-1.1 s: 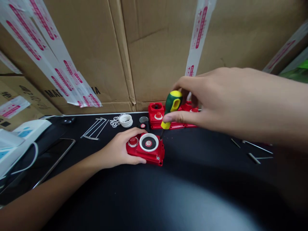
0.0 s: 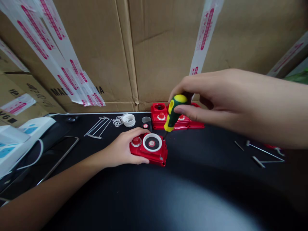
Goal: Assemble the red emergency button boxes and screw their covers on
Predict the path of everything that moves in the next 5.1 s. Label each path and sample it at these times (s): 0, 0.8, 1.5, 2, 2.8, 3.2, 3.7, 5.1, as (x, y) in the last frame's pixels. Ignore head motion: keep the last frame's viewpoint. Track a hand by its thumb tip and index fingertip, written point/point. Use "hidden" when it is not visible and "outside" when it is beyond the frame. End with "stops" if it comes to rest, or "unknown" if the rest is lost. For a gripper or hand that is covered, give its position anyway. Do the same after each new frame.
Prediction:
green and yellow screwdriver: hidden (173, 117) (170, 115) (168, 114) (168, 114) (166, 114) (175, 118) (176, 114)

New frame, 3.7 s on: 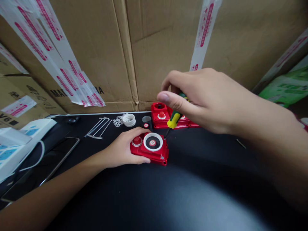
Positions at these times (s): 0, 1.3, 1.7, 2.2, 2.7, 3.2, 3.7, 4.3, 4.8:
green and yellow screwdriver: (175, 117) (176, 113) (174, 115) (171, 111) (192, 87) (187, 131) (187, 155) (182, 166) (182, 166)
red button box with white ring: (150, 148) (150, 148) (150, 148) (150, 148) (150, 151) (151, 151) (146, 163) (143, 163) (141, 165)
left hand: (150, 162)/(153, 133) (150, 163)/(152, 133) (151, 163)/(152, 134) (151, 162)/(152, 133) (152, 166)/(153, 137) (151, 166)/(152, 136) (145, 180)/(144, 152) (143, 182)/(140, 153) (135, 181)/(142, 152)
right hand: (155, 99)/(165, 97) (170, 117)/(178, 113) (163, 106)/(172, 109) (169, 104)/(166, 94) (192, 71)/(188, 66) (172, 121)/(184, 121) (181, 134)/(192, 145) (160, 150)/(160, 154) (163, 159)/(159, 157)

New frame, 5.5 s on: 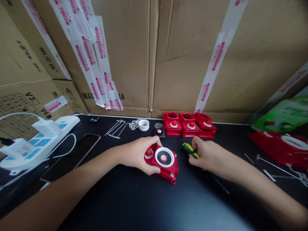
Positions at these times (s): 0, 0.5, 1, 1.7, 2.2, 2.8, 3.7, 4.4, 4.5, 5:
green and yellow screwdriver: (195, 154) (216, 133) (216, 135) (210, 136) (204, 135) (203, 132) (204, 133) (213, 128) (219, 127) (210, 128)
left hand: (159, 175)/(160, 153) (164, 177)/(163, 154) (164, 177)/(164, 154) (164, 176)/(164, 153) (164, 177)/(165, 152) (165, 178)/(165, 154) (164, 178)/(165, 154) (164, 179)/(164, 156) (163, 179)/(164, 156) (166, 143)/(168, 152)
right hand: (189, 154)/(195, 151) (215, 132)/(228, 115) (211, 136)/(223, 119) (205, 138)/(216, 119) (191, 145)/(197, 136) (188, 146)/(193, 131) (187, 147)/(190, 137) (198, 143)/(197, 129) (205, 136)/(204, 124) (203, 128)/(200, 126)

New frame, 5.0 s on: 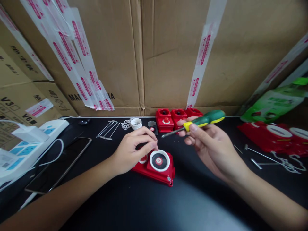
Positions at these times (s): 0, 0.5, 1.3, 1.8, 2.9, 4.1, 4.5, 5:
green and yellow screwdriver: (196, 123) (204, 120) (209, 121) (205, 134) (196, 146) (186, 147) (191, 153) (193, 168)
red button box with white ring: (154, 167) (154, 167) (154, 167) (157, 166) (158, 164) (159, 161) (160, 162) (161, 174)
left hand: (155, 141)/(158, 150) (131, 119)/(127, 126) (129, 118)/(130, 121) (162, 189)/(167, 155) (163, 179)/(166, 151) (161, 179)/(169, 148) (161, 180)/(169, 150) (164, 197)/(173, 163)
right hand: (189, 124)/(187, 122) (195, 119)/(193, 117) (195, 119)/(194, 119) (198, 134)/(190, 141) (181, 154)/(178, 155) (174, 173)/(173, 156) (179, 183)/(179, 161) (185, 202)/(185, 183)

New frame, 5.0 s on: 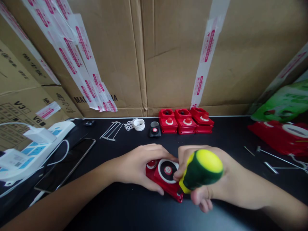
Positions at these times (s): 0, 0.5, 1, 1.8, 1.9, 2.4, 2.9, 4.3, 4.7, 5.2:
green and yellow screwdriver: (198, 172) (189, 142) (191, 138) (192, 148) (192, 148) (193, 149) (194, 150) (186, 145) (185, 145) (183, 145)
red button box with white ring: (165, 177) (164, 157) (163, 157) (166, 162) (166, 162) (165, 162) (165, 163) (164, 161) (162, 160) (162, 158)
left hand: (167, 202)/(177, 166) (167, 172)/(170, 145) (166, 174)/(170, 144) (168, 177)/(172, 154) (168, 177)/(172, 153) (168, 177)/(171, 149) (167, 176)/(172, 149) (167, 174)/(172, 148) (166, 173)/(170, 146) (165, 172)/(170, 145)
right hand: (189, 209)/(190, 188) (176, 166)/(180, 149) (178, 161)/(190, 154) (182, 178)/(186, 156) (181, 177)/(188, 157) (190, 174)/(188, 165) (187, 191)/(179, 154) (179, 180)/(183, 148) (184, 169)/(176, 148) (180, 176)/(180, 154)

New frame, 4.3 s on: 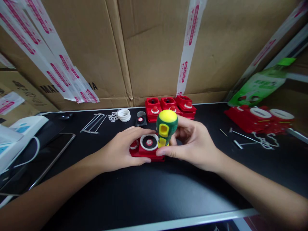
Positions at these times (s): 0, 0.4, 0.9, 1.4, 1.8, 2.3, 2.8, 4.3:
green and yellow screwdriver: (165, 130) (163, 130) (162, 131) (168, 126) (167, 126) (173, 121) (165, 117) (169, 121)
left hand: (150, 160)/(155, 135) (150, 159)/(154, 133) (149, 158)/(154, 133) (149, 157)/(153, 132) (149, 157)/(153, 131) (149, 157)/(150, 138) (147, 154)/(151, 141) (149, 156)/(151, 141)
right hand: (157, 163)/(162, 133) (161, 153)/(156, 133) (159, 160)/(160, 139) (160, 154)/(170, 142) (163, 154)/(157, 136) (158, 152)/(164, 133) (162, 140)/(158, 129) (160, 141)/(154, 134)

